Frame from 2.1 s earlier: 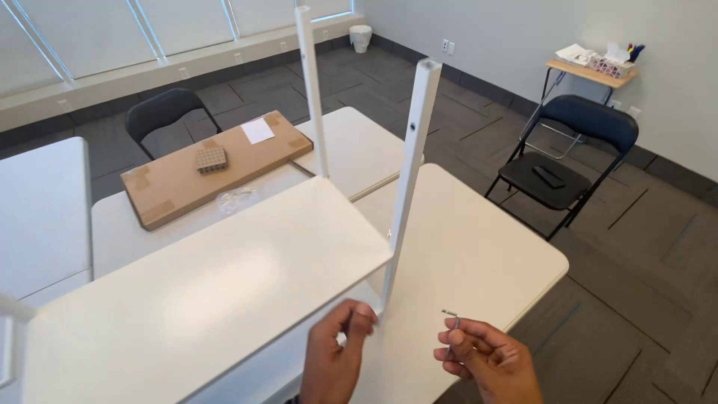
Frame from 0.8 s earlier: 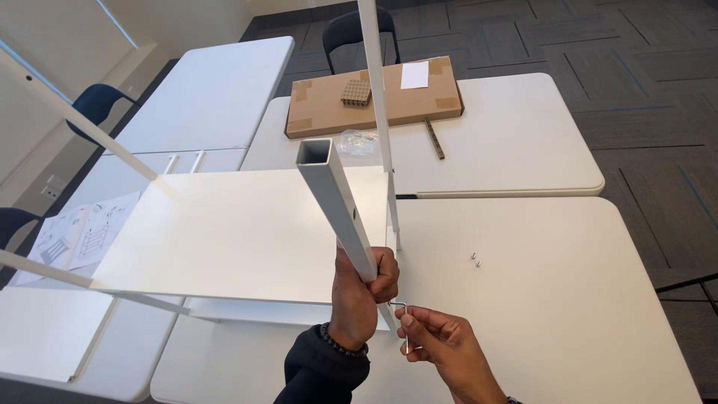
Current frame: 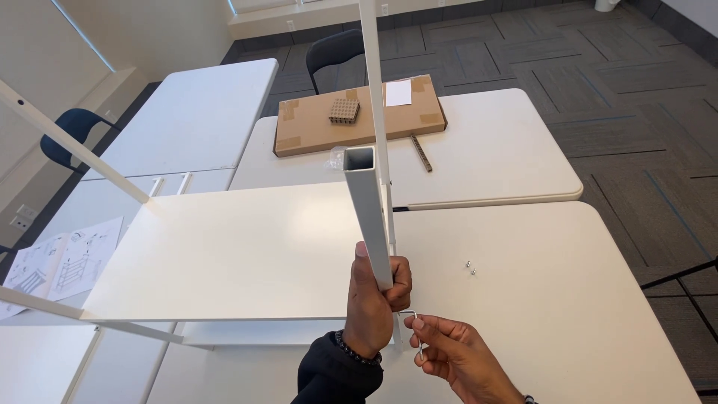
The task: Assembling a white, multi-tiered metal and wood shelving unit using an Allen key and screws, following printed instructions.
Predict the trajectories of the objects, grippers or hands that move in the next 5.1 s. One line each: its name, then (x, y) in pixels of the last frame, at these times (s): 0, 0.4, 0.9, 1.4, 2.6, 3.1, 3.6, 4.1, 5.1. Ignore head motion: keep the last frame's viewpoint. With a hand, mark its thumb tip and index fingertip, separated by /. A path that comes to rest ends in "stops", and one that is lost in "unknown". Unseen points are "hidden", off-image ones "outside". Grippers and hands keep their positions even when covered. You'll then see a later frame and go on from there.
silver L-shaped Allen key: (417, 330) (413, 334) (417, 330) (413, 331) (417, 332) (413, 323) (413, 335) (412, 335) (407, 306)
right hand: (416, 322)/(403, 323) (410, 326)/(401, 326) (412, 322)/(404, 323) (411, 323)/(400, 328) (412, 317)/(397, 329) (408, 311)/(398, 332) (405, 309)/(399, 335) (408, 313)/(405, 338) (430, 312)/(418, 270)

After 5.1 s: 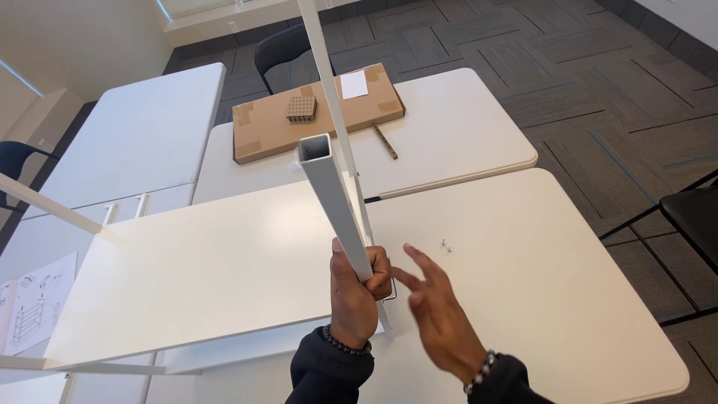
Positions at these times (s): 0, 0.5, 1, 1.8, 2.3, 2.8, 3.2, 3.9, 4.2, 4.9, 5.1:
silver L-shaped Allen key: (394, 291) (390, 297) (389, 301) (390, 294) (391, 290) (391, 277) (396, 279) (409, 292) (401, 269) (416, 241) (403, 207)
left hand: (336, 243)/(372, 288) (335, 245)/(368, 288) (334, 249)/(367, 291) (339, 247)/(375, 289) (341, 236)/(377, 279) (344, 217)/(376, 259) (344, 220)/(380, 260) (337, 216)/(374, 252) (339, 213)/(376, 251) (353, 195)/(381, 232) (337, 159)/(344, 151)
right hand: (417, 293)/(400, 254) (398, 288)/(386, 276) (397, 292)/(380, 300) (399, 295)/(396, 317) (395, 284)/(396, 312) (399, 272)/(398, 303) (401, 277)/(395, 287) (414, 289)/(399, 290) (404, 276)/(395, 277) (410, 236)/(399, 243) (400, 208)/(391, 205)

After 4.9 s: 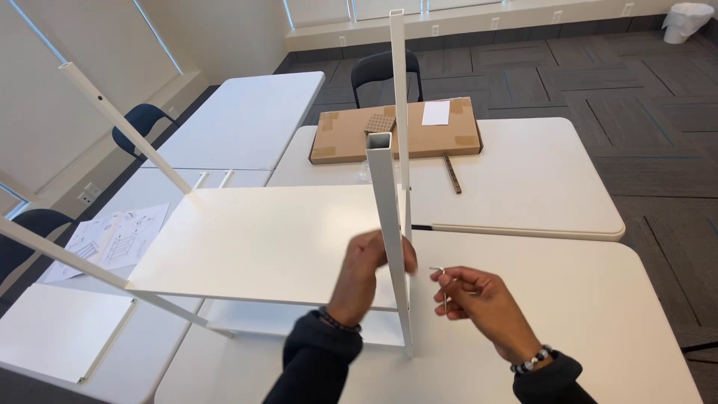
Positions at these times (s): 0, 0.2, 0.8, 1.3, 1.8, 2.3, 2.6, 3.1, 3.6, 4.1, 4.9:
silver L-shaped Allen key: (444, 284) (441, 246) (420, 201) (420, 202) (418, 197) (417, 191) (416, 180) (413, 196) (415, 194) (414, 195) (421, 205)
left hand: (387, 224)/(405, 265) (386, 186)/(395, 181) (389, 127)/(408, 148) (391, 129)/(408, 150) (391, 131)/(408, 151) stops
right hand: (440, 277)/(428, 280) (438, 247)/(430, 241) (418, 202)/(415, 200) (418, 200)/(413, 200) (417, 202)/(412, 200) (417, 187)/(414, 186) (415, 183)/(416, 183) (418, 187)/(418, 195) (445, 170)/(429, 178) (421, 185)/(415, 216) (427, 214)/(422, 201)

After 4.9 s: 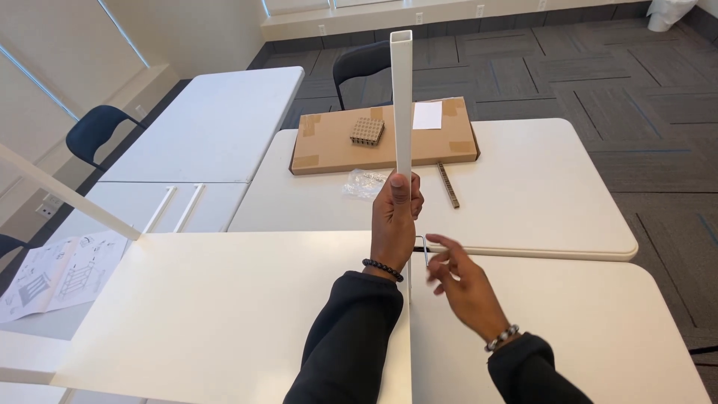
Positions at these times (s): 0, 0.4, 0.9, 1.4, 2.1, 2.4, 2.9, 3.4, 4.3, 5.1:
silver L-shaped Allen key: (425, 248) (423, 252) (420, 242) (423, 239) (460, 281) (485, 379) outside outside (23, 397) (22, 389)
left hand: (394, 176)/(417, 199) (392, 177)/(417, 199) (392, 177)/(417, 198) (393, 181)/(418, 200) (406, 232)/(400, 205) (354, 376)/(372, 370) outside outside (22, 398)/(28, 398) (18, 390)/(29, 391)
right hand: (434, 260)/(426, 241) (423, 256)/(413, 244) (422, 235)/(413, 250) (427, 232)/(414, 241) (467, 291)/(455, 280) outside/(470, 372) outside outside outside/(20, 366) (10, 384)/(35, 377)

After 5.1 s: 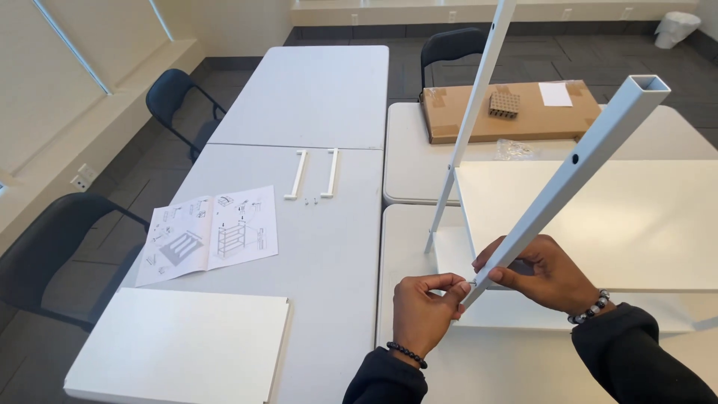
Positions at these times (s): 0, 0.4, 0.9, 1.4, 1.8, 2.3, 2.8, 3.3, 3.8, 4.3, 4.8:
silver L-shaped Allen key: (466, 285) (465, 285) (461, 306) (461, 300) (465, 283) (463, 282) (460, 276) (460, 271) (457, 264) (460, 264) (474, 278)
left hand: (471, 284)/(469, 288) (470, 284)/(466, 285) (473, 284)/(467, 285) (474, 299)/(468, 279) (459, 295)/(473, 282) (463, 279)/(470, 280) (460, 271)/(464, 277) (466, 265)/(471, 277) (462, 262)/(469, 272) (467, 269)/(469, 271) (464, 277)/(470, 279)

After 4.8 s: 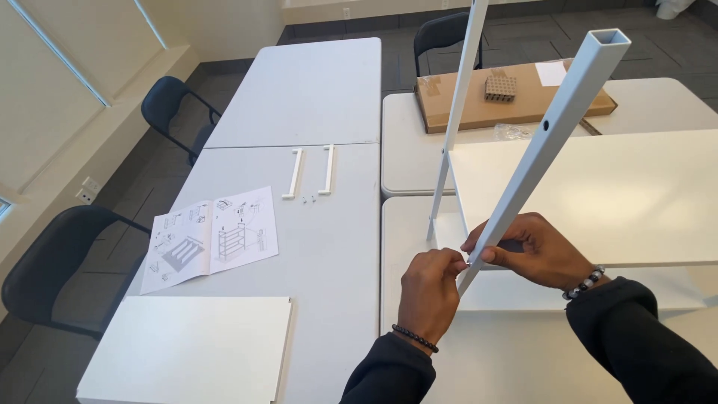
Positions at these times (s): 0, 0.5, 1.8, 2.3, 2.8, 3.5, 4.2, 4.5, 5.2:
silver L-shaped Allen key: (466, 265) (424, 242) (438, 152) (432, 166) (436, 153) (437, 160) (438, 152) (442, 162) (436, 153)
left hand: (455, 265)/(462, 266) (428, 230)/(429, 237) (438, 149)/(437, 155) (440, 150)/(438, 154) (443, 151)/(439, 149) (439, 164)/(441, 153) (436, 142)/(432, 173) (438, 150)/(439, 170) (438, 156)/(440, 158)
right hand: (479, 253)/(467, 254) (500, 220)/(463, 242) (456, 127)/(445, 134) stops

